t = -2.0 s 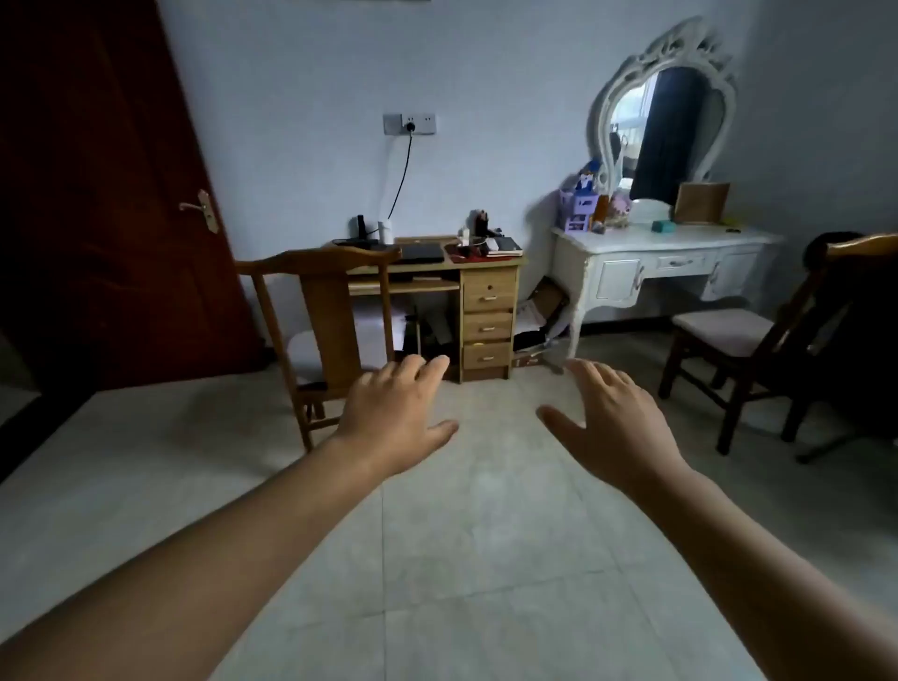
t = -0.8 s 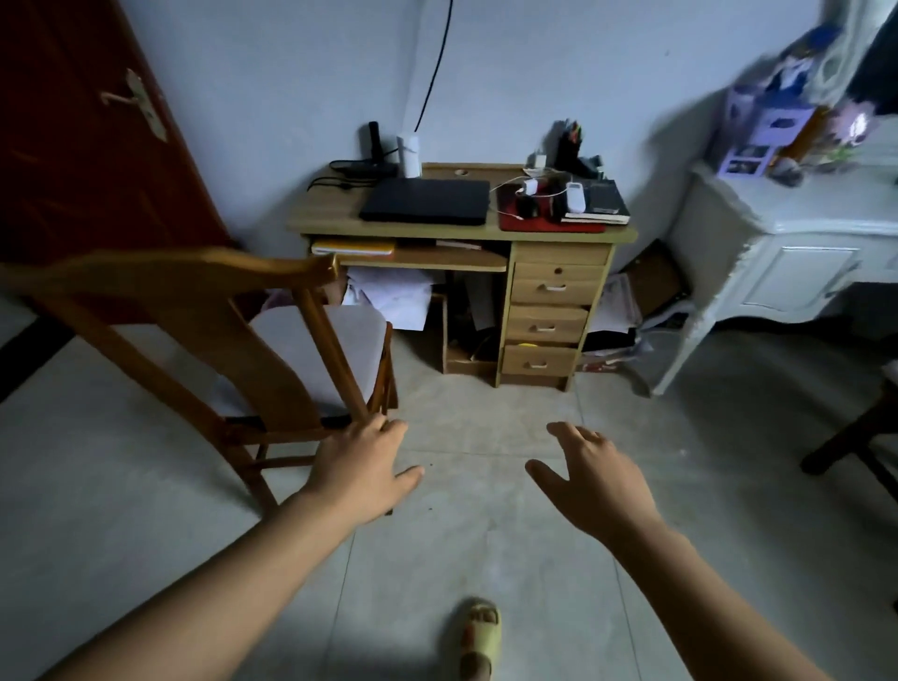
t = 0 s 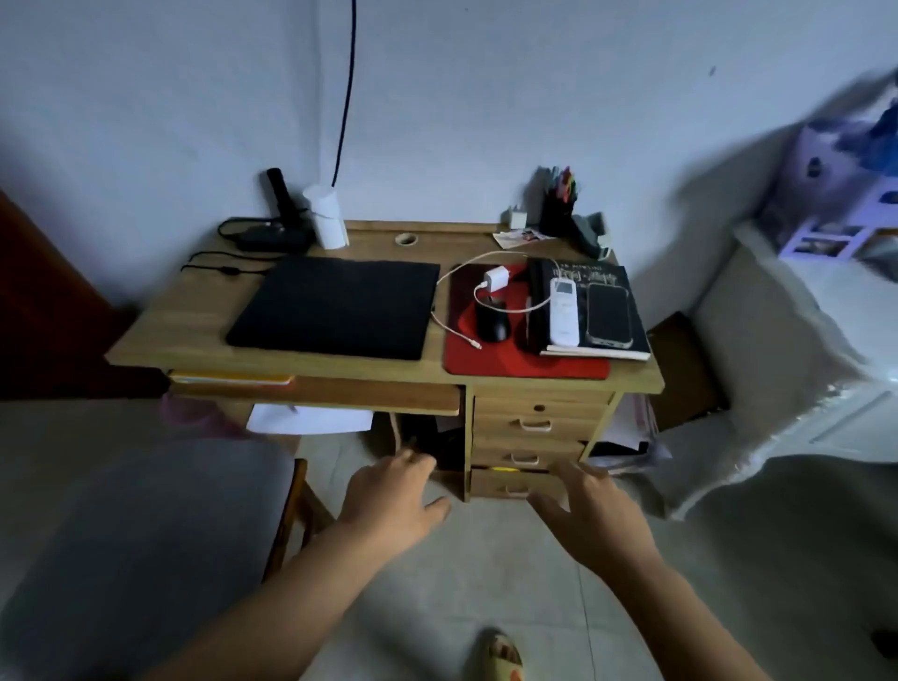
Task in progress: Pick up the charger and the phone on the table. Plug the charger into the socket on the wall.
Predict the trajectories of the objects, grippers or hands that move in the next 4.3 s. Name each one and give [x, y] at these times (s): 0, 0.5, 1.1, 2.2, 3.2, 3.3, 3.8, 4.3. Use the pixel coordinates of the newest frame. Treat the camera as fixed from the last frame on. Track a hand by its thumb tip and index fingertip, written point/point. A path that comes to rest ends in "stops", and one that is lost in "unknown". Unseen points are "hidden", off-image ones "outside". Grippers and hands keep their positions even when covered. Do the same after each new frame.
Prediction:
white charger plug: [497, 278] [497, 278] [497, 272] [473, 228] [433, 220] [412, 213] [396, 209] [431, 53]
smartphone in a dark case: [609, 313] [609, 313] [609, 313] [601, 297] [529, 238] [514, 235] [499, 253] [490, 193]
white charging cable: [441, 281] [441, 281] [471, 263] [489, 320] [457, 316] [446, 309] [439, 317] [456, 208]
left hand: [455, 491]/[436, 462] [426, 312]/[417, 297] [499, 271]/[495, 260] [472, 225]/[468, 216] [430, 221]/[426, 210] [408, 214]/[403, 204] [395, 209]/[389, 203] [429, 51]/[421, 45]
right hand: [528, 490]/[543, 469] [473, 297]/[486, 296] [518, 276]/[532, 277] [584, 299]/[604, 299] [515, 259]/[546, 245] [502, 256]/[531, 245] [490, 274]/[516, 260] [474, 167]/[486, 161]

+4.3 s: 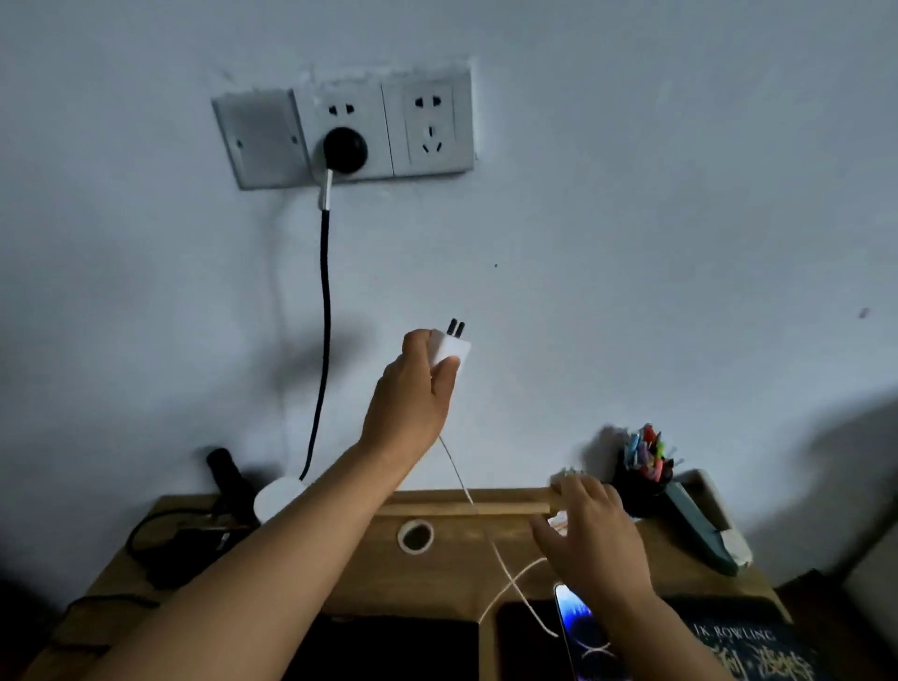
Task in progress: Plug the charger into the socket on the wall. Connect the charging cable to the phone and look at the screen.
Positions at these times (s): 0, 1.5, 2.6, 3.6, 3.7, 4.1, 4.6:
white charger plug: [452, 351] [437, 107] [424, 109] hidden hidden hidden hidden
white charging cable: [508, 576] [531, 373] [539, 449] [516, 551] [522, 541] [517, 541] [491, 579]
left hand: [450, 351]/[433, 334] [433, 102]/[418, 82] [493, 338]/[476, 263] [515, 580]/[524, 578] [522, 561]/[536, 544] [523, 560]/[535, 523] [484, 650]/[496, 608]
right hand: [536, 513]/[552, 488] [557, 468]/[569, 452] [581, 520]/[599, 511] outside outside/[617, 668] [542, 641]/[554, 622] [643, 639]/[629, 621]

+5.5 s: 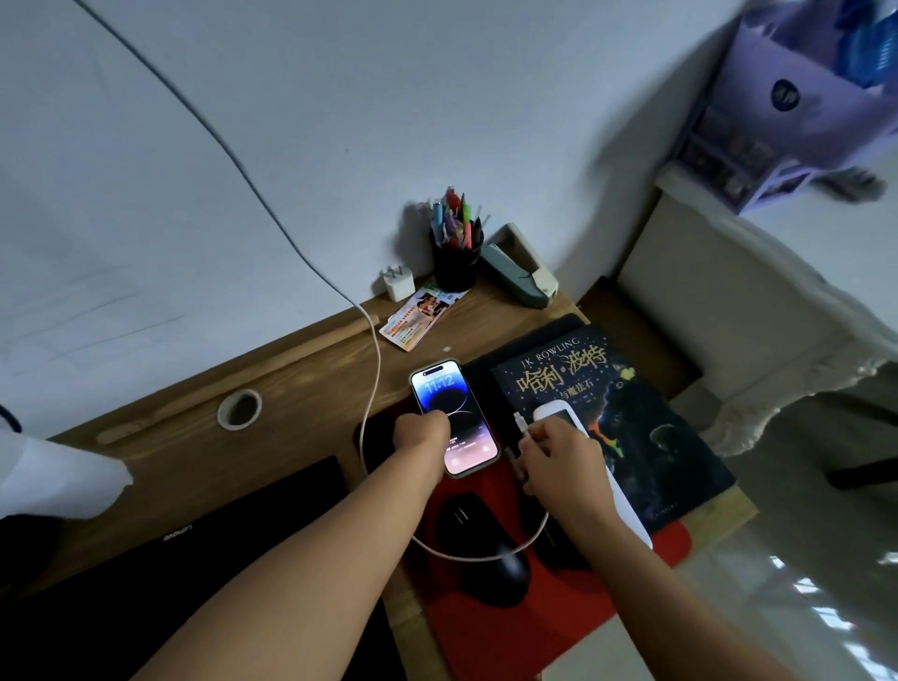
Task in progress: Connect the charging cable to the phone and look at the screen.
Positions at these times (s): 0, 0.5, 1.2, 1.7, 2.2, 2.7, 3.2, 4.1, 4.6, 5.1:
smartphone in a dark case: [455, 417] [447, 401] [403, 355] [404, 359] [403, 399] [403, 435] [392, 447] [396, 468] [409, 450] [413, 431]
white charging cable: [377, 372] [368, 380] [335, 333] [314, 325] [297, 294] [283, 312] [257, 343] [266, 355] [306, 361] [332, 347]
left hand: [439, 422]/[424, 425] [444, 400]/[444, 405] [397, 361]/[403, 344] [399, 367]/[406, 360] [395, 410]/[407, 382] [380, 468]/[400, 392] [351, 485]/[403, 399] [365, 514]/[409, 423] [384, 448]/[410, 400] [377, 404]/[389, 401]
right hand: [528, 438]/[520, 447] [504, 434]/[518, 463] [450, 421]/[462, 464] [452, 443]/[454, 492] [484, 339]/[446, 380] [448, 352]/[380, 329] [398, 423]/[355, 337] [408, 446]/[363, 348] [432, 409]/[398, 341] [450, 433]/[421, 397]

